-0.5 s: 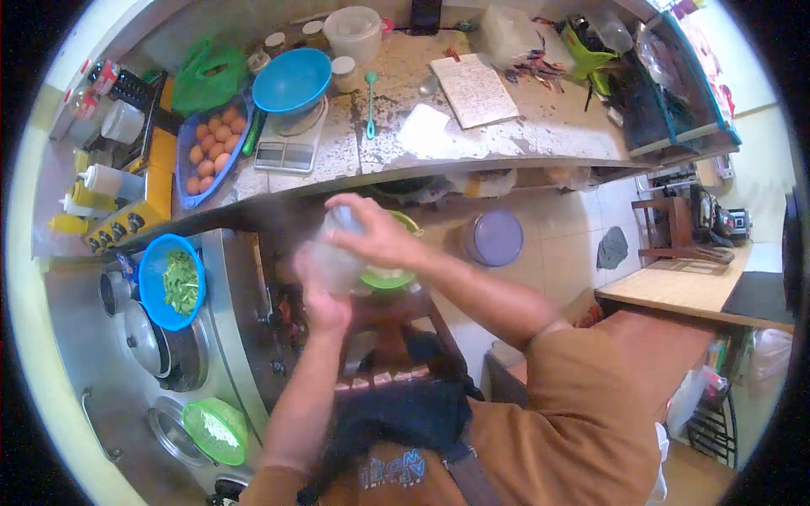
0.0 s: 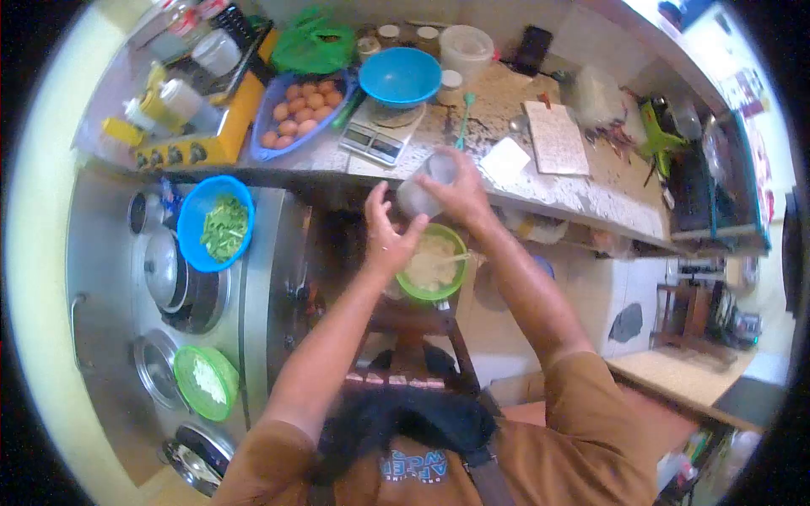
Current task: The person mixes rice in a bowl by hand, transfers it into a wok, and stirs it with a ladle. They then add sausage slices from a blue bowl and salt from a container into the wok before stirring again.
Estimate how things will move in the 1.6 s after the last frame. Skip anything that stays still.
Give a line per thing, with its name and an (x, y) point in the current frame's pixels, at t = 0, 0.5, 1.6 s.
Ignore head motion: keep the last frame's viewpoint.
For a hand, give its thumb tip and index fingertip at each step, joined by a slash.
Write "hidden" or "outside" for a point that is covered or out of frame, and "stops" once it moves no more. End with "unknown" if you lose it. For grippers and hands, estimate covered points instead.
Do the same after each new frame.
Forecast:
translucent plastic container with lid: (428, 186) (388, 184) hidden
metal ladle with wooden handle: (190, 466) (190, 466) (206, 480)
left hand: (420, 218)/(386, 186) (327, 469)/(325, 467) (242, 496)/(245, 496)
right hand: (422, 175)/(441, 147) (303, 209)/(313, 175) (213, 487)/(204, 487)

